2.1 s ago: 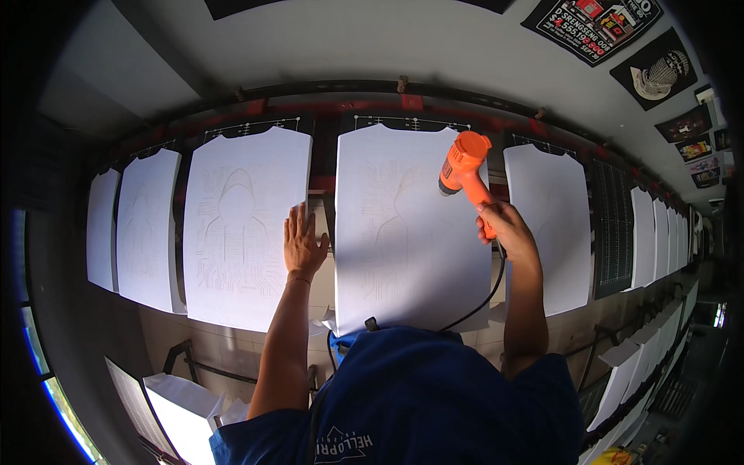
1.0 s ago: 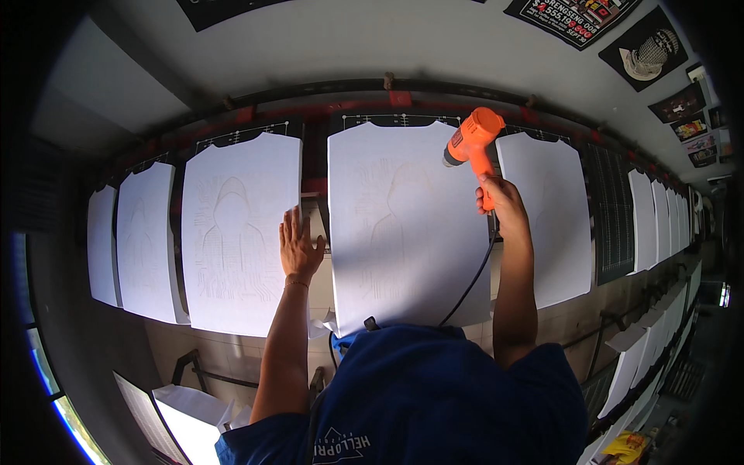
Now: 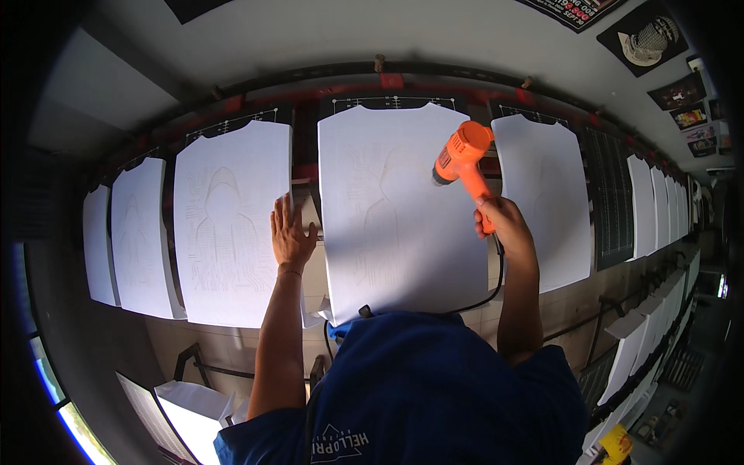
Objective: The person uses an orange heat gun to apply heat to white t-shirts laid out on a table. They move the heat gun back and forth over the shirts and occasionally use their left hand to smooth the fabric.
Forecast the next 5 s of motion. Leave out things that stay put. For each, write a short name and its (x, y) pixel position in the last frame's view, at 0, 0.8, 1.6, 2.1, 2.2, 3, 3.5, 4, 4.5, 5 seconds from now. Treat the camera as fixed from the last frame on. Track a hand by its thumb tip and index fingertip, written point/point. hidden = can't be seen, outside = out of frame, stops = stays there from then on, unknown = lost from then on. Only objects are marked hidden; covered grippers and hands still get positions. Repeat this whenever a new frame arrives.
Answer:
orange heat gun: (465, 160) (465, 173) (478, 204) (488, 222) (494, 229) (424, 229) (393, 203) (369, 195) (348, 232) (375, 223)
left hand: (309, 225)/(298, 203) (309, 225)/(299, 201) (258, 245)/(238, 233) (223, 273)/(203, 275) (240, 272)/(218, 270) (252, 270)/(230, 262) (240, 264)/(219, 260) (287, 375)/(301, 346) outside (241, 298)/(220, 302)
right hand: (480, 197)/(478, 207) (474, 217)/(470, 226) (483, 243)/(480, 252) (492, 262)/(487, 273) (494, 268)/(490, 278) (448, 267)/(447, 273) (419, 245)/(420, 252) (392, 238)/(397, 247) (382, 275)/(386, 279) (409, 259)/(410, 263)

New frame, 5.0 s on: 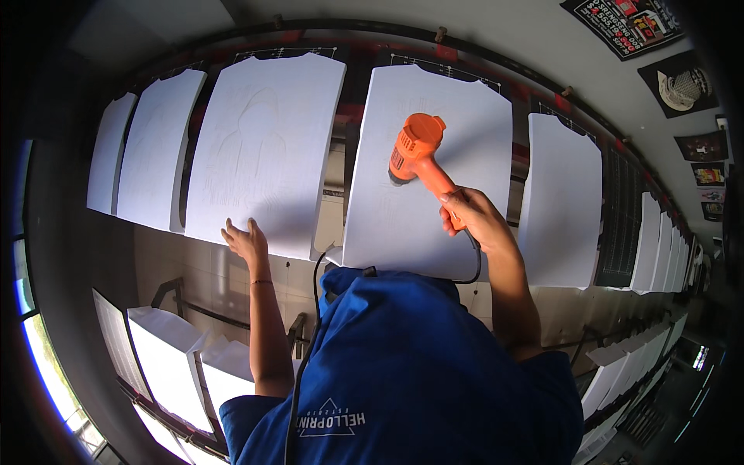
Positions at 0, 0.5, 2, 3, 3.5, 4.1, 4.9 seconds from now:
orange heat gun: (420, 155) (426, 171) (488, 202) (385, 197) (405, 183) (428, 213) (472, 210)
left hand: (249, 219)/(225, 219) (259, 221)/(238, 229) stops
right hand: (445, 195)/(442, 204) (446, 216)/(443, 224) (504, 247)/(497, 251) (419, 238)/(418, 241) (429, 234)/(429, 238) (460, 253)/(456, 256) (496, 255)/(491, 257)

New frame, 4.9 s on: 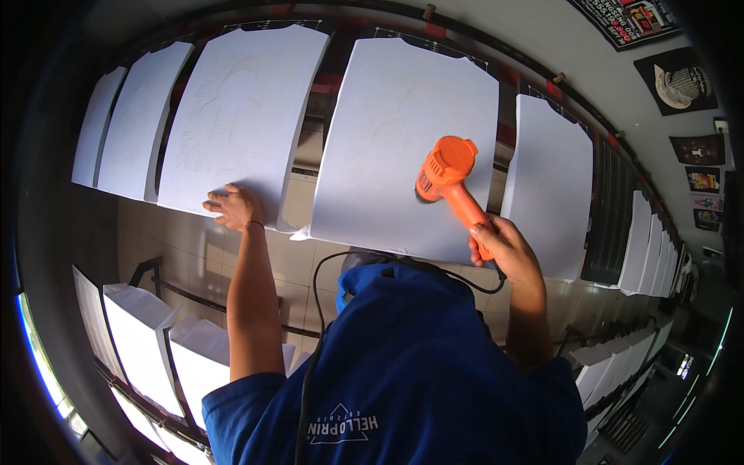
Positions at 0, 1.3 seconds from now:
orange heat gun: (448, 176) (497, 205)
left hand: (229, 186)/(208, 196) (295, 216)/(288, 213)
right hand: (474, 226)/(469, 229) (512, 254)/(504, 258)

